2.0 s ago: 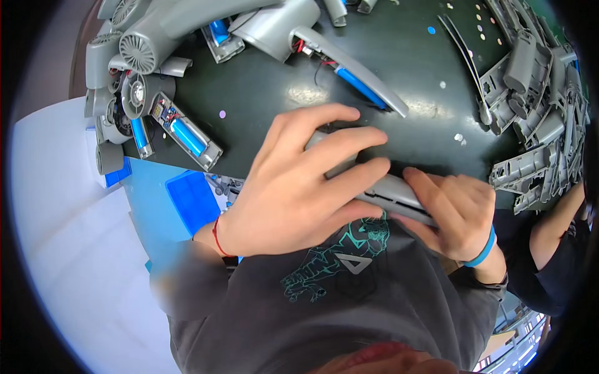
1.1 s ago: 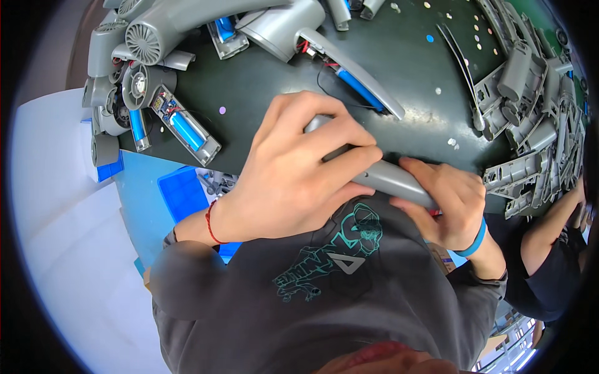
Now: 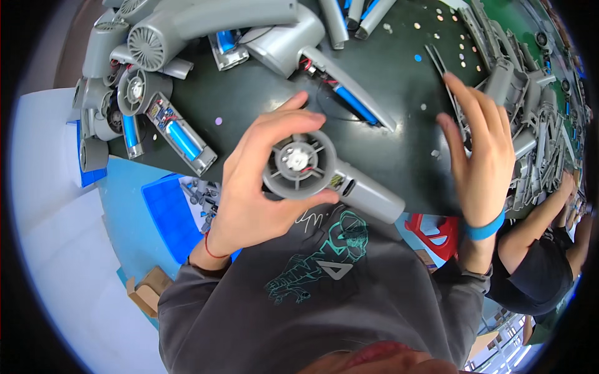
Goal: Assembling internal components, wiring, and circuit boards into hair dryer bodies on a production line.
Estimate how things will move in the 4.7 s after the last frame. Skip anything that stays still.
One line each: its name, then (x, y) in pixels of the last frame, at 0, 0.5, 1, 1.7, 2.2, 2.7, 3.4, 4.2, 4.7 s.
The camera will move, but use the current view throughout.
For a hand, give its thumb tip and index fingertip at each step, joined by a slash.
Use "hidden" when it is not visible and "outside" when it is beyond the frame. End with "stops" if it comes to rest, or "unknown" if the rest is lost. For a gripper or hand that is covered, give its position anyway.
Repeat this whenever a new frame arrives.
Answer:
grey fan-head dryer body: (329, 176) (340, 164) (345, 162) (350, 169) (351, 168) (357, 169) (360, 173) (370, 169) (375, 165)
metal tweezers: (444, 82) (481, 109) (433, 212) (439, 180) (433, 161) (434, 187) (457, 106) (442, 208) (449, 194)
left hand: (334, 205)/(313, 125) (339, 187)/(331, 91) (347, 192)/(339, 92) (351, 189)/(353, 102) (347, 184)/(357, 99) (356, 186)/(369, 104) (359, 191)/(370, 111) (365, 185)/(370, 100) (366, 174)/(374, 92)
right hand: (446, 119)/(450, 81) (483, 114)/(475, 69) (400, 234)/(417, 178) (379, 185)/(394, 183) (376, 187)/(383, 172) (370, 206)/(385, 180) (465, 110)/(446, 91) (402, 199)/(419, 177) (410, 181)/(414, 170)

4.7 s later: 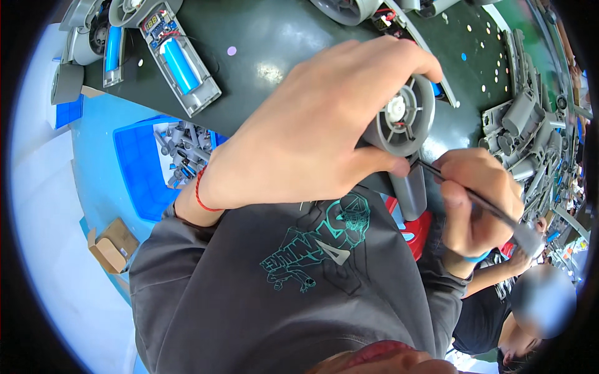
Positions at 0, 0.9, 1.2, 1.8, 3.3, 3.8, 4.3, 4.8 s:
grey fan-head dryer body: (406, 151) (399, 155) (405, 163) (391, 155) hidden hidden hidden hidden
metal tweezers: (479, 201) (476, 193) (536, 228) (488, 135) (476, 103) stops
grey fan-head dryer body: hidden hidden hidden hidden (502, 23) (435, 178) (353, 117) (353, 127)
left hand: (388, 158)/(430, 74) (380, 166)/(423, 83) (383, 172)/(431, 95) (377, 180)/(413, 90) (376, 130)/(403, 65) (430, 206)/(446, 41) (320, 115)/(320, 35) (366, 152)/(378, 120)
right hand: (441, 178)/(447, 167) (426, 172)/(434, 168) (489, 196)/(503, 190) (477, 124)/(479, 96) (518, 28)/outside (432, 188)/(472, 102) (402, 173)/(420, 136) (393, 187)/(406, 174)

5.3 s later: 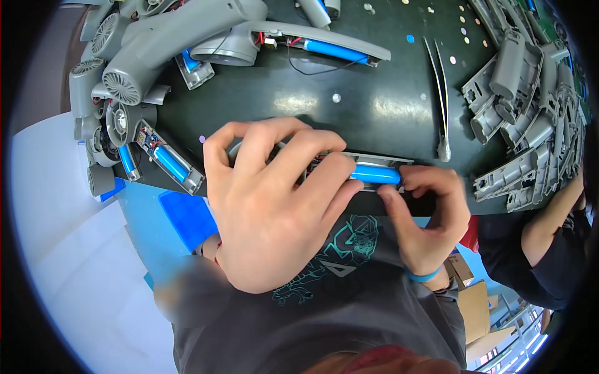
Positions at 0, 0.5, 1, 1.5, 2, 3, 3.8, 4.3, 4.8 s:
grey fan-head dryer body: (323, 166) (321, 171) (322, 162) (303, 171) (305, 176) (315, 173) (310, 176) (291, 180) (307, 179)
left hand: (341, 185)/(339, 164) (342, 183)/(338, 167) (337, 174)/(339, 158) (295, 193)/(279, 139) (299, 194)/(293, 144) (299, 193)/(300, 176) (306, 184)/(302, 169) (282, 189)/(281, 146) (294, 190)/(307, 145)
right hand: (383, 194)/(400, 177) (411, 182)/(406, 163) (418, 172)/(409, 160) (388, 194)/(390, 166) (326, 170)/(314, 154) (339, 205)/(323, 196) (324, 172)/(311, 157) (479, 100)/(459, 70) unknown

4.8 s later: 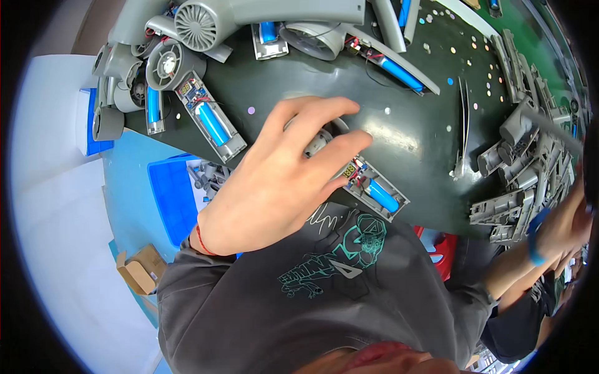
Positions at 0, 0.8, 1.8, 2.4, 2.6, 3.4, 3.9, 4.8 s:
grey fan-head dryer body: (352, 171) (360, 168) (358, 167) (361, 178) (373, 171) (374, 151) (509, 106) hidden
grey handle cover: (552, 129) (457, 176) (391, 173) (398, 188) (407, 190) (406, 178) (516, 162) hidden
left hand: (331, 180)/(366, 141) (334, 183)/(369, 135) (335, 187)/(358, 140) (329, 192)/(353, 155) (349, 199)/(365, 155) (375, 192)/(368, 78) (393, 206)/(347, 73) (391, 166)/(401, 122)
right hand: (574, 175)/(581, 152) (448, 192)/(458, 152) (376, 199)/(379, 147) (385, 220)/(393, 162) (398, 210)/(407, 168) (394, 201)/(409, 194) (529, 157)/(491, 163) outside

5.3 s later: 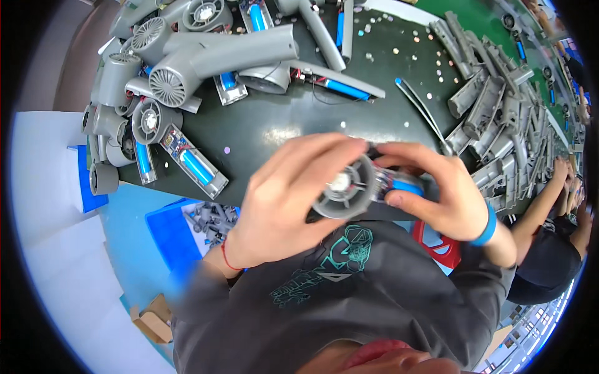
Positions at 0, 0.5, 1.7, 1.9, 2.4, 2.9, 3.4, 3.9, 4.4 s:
grey fan-head dryer body: (367, 184) (351, 194) (339, 196) (340, 195) (343, 196) (344, 196) (343, 193) (343, 199) (339, 201)
left hand: (348, 205)/(353, 139) (344, 216)/(347, 179) (358, 211)/(351, 200) (358, 200)/(352, 191) (358, 206)/(356, 203) (350, 216)/(347, 214) (344, 214)/(350, 209) (337, 209)/(338, 185) (339, 216)/(332, 171)
right hand: (393, 204)/(379, 155) (381, 225)/(370, 205) (383, 211)/(399, 196) (389, 210)/(400, 194) (394, 213)/(400, 199) (399, 212)/(397, 199) (406, 211)/(402, 194) (354, 187)/(347, 171) (355, 191)/(345, 178)

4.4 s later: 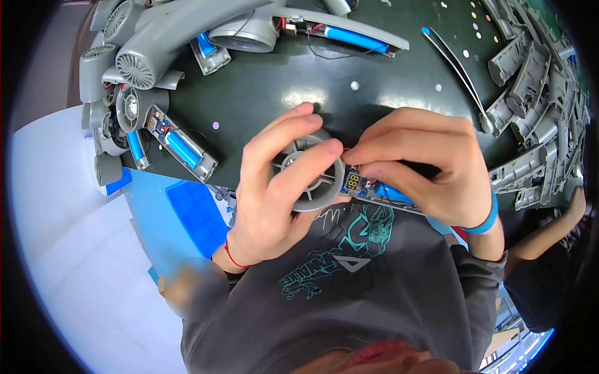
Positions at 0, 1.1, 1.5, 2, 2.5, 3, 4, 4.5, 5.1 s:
grey fan-head dryer body: (349, 181) (347, 183) (345, 185) (341, 188) (350, 168) (355, 167) (364, 164) stops
grey handle cover: hidden hidden hidden hidden hidden (531, 9) (483, 167) (464, 170) (401, 176)
left hand: (351, 197)/(337, 145) (347, 198)/(332, 140) (342, 194)/(336, 140) (331, 193)/(339, 142) (321, 181)/(344, 142) (323, 180)/(352, 140) (355, 181)/(375, 168) (354, 189)/(378, 168) (359, 199)/(377, 129)
right hand: (370, 168)/(356, 153) (372, 185)/(359, 166) (368, 200)/(357, 171) (359, 208)/(354, 174) (496, 14)/outside (528, 13)/outside (492, 186)/(491, 145) (450, 199)/(452, 120) (390, 197)/(390, 146)

